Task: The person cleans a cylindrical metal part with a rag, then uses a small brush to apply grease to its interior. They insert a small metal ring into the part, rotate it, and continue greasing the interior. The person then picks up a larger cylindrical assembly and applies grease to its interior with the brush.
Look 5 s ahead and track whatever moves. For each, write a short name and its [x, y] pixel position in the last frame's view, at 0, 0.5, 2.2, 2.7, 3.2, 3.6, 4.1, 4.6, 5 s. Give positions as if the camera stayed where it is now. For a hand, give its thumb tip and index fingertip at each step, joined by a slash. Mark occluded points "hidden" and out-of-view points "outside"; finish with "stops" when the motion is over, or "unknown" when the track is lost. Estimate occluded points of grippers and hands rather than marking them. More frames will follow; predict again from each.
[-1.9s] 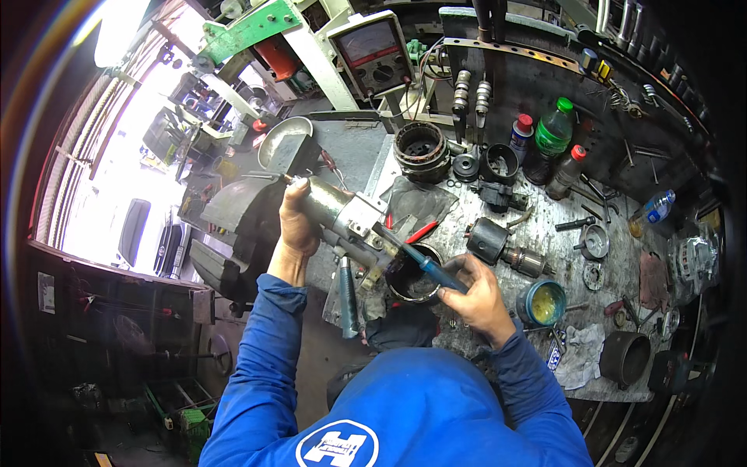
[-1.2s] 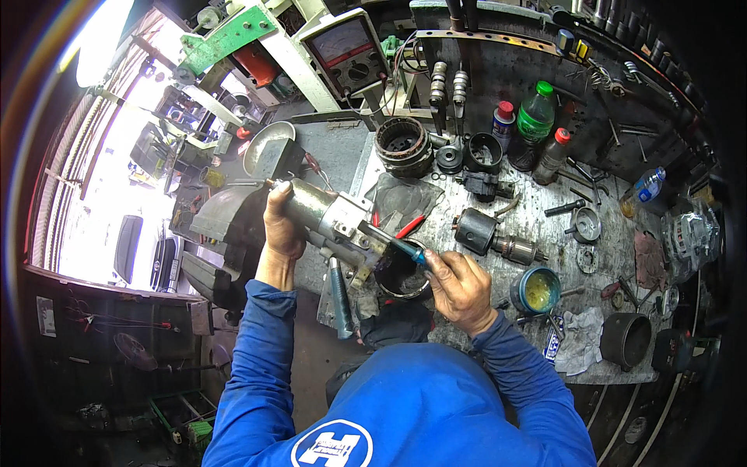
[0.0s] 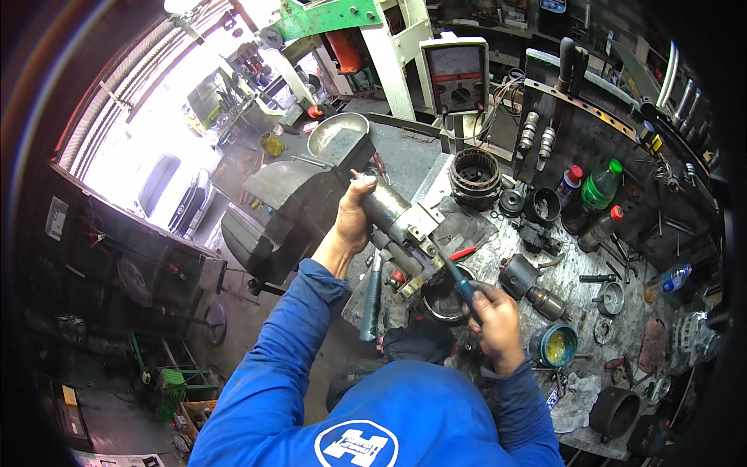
left hand: [367, 178]/[384, 182] [357, 175]/[379, 182] [374, 176]/[394, 182] [373, 171]/[389, 178] [373, 167]/[389, 175] [375, 165]/[389, 173] [378, 165]/[393, 171] [381, 166]/[393, 172] [388, 161]/[397, 171]
right hand: [471, 296]/[465, 286] [475, 292]/[474, 282] [472, 306]/[467, 295] [474, 301]/[466, 297] [466, 294]/[465, 284] [467, 306]/[473, 290] [457, 305]/[467, 284] [464, 309]/[469, 281] [462, 302]/[468, 281]

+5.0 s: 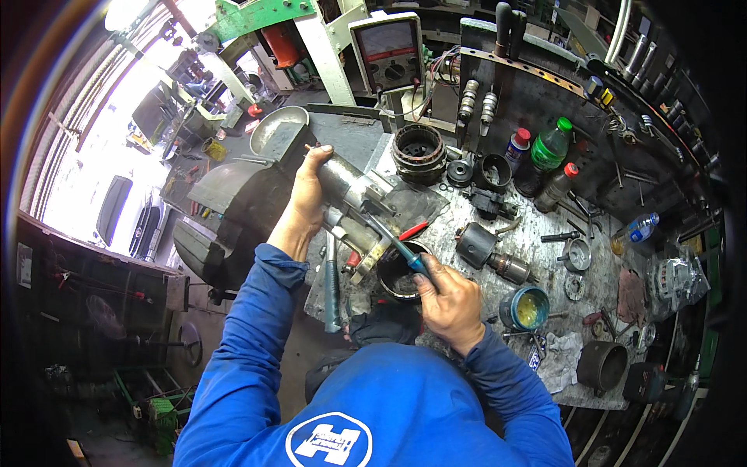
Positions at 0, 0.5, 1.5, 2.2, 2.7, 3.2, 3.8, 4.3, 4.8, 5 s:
starter motor housing with solenoid: [357, 207] [366, 205] [440, 257] [400, 261] [396, 256] stops
blue-handled screwdriver: [407, 253] [409, 269] [578, 318] [570, 323] stops
metal starter pinion drive: [509, 267] [509, 267] [509, 267] [509, 267] [509, 267] [509, 267] [513, 268] [519, 266] [408, 363] [415, 356]
left hand: [325, 147]/[336, 156] [336, 145]/[347, 162] [441, 262]/[415, 226] [409, 320]/[359, 236] [355, 205]/[406, 231] [326, 196]/[361, 197] [348, 298]/[349, 278] [343, 294]/[346, 273] [427, 316]/[447, 348] [427, 317]/[441, 338]
right hand: [420, 278]/[423, 256] [427, 274]/[400, 279] [567, 331]/[582, 330] [481, 277]/[484, 265] [382, 330]/[387, 294] [400, 363]/[403, 336] [518, 280]/[526, 258] [523, 278]/[525, 256] [426, 366]/[420, 341] [429, 382]/[440, 353]

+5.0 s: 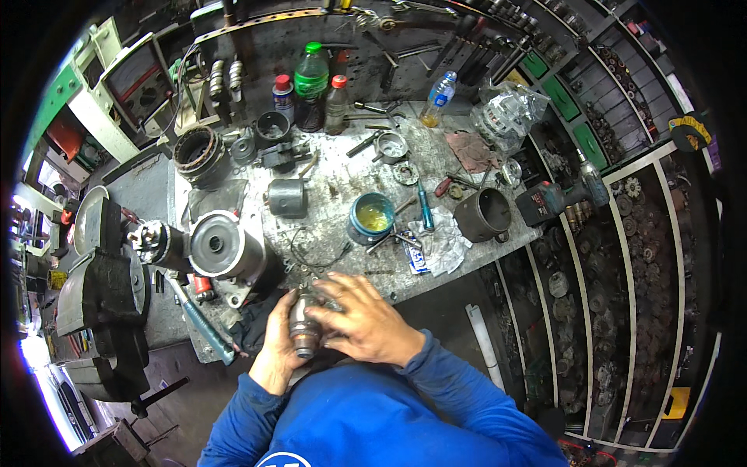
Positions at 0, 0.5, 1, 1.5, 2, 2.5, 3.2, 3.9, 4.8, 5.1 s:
metal starter pinion drive: [306, 327] [264, 406] [235, 456] [198, 462] [155, 452] [113, 435] [87, 405] [78, 404] [91, 373] hidden
left hand: [288, 287]/[313, 296] [233, 390]/[249, 392] [209, 451]/[219, 450] [179, 460]/[185, 457] [140, 454]/[144, 447] [99, 431]/[103, 430] [75, 398]/[78, 397] [68, 397]/[71, 398] [68, 388]/[71, 390] [41, 318]/[43, 319]
right hand: [333, 338]/[318, 307] [348, 337]/[340, 319] [290, 391]/[277, 374] [208, 398]/[196, 377] [87, 330]/[77, 310] [87, 395]/[77, 378] [74, 341]/[71, 327] [53, 373]/[52, 361] [41, 359]/[42, 352] [40, 332]/[41, 324]

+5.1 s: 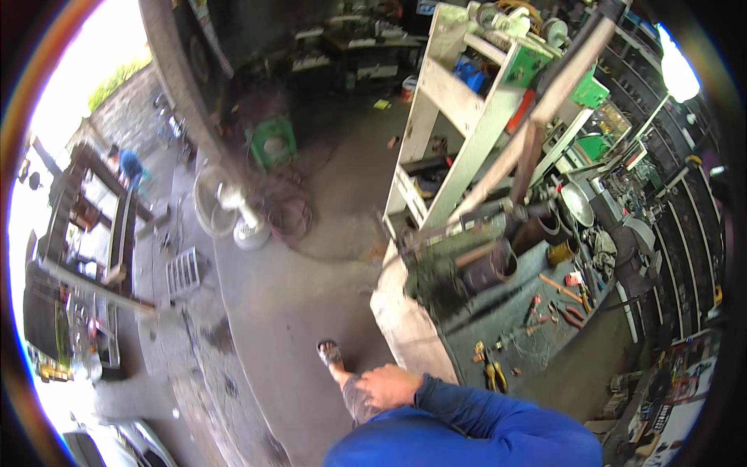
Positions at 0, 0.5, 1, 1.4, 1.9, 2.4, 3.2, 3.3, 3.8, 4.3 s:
left hand: [220, 387]/[226, 386] [249, 303]/[252, 309] [271, 155]/[271, 160] [312, 142]/[309, 147] [359, 116]/[355, 118] [419, 105]/[413, 101] [471, 119]/[466, 116] [475, 120]/[470, 117] [468, 121]/[466, 122] [482, 132]/[480, 133]
right hand: [370, 404]/[360, 388] [322, 232]/[326, 217] [454, 82]/[469, 75] [516, 14]/[532, 19] [481, 3]/[499, 6] [479, 11]/[488, 6] [532, 31]/[539, 34] [534, 37]/[541, 40] [520, 30]/[526, 35] [580, 53]/[586, 66]

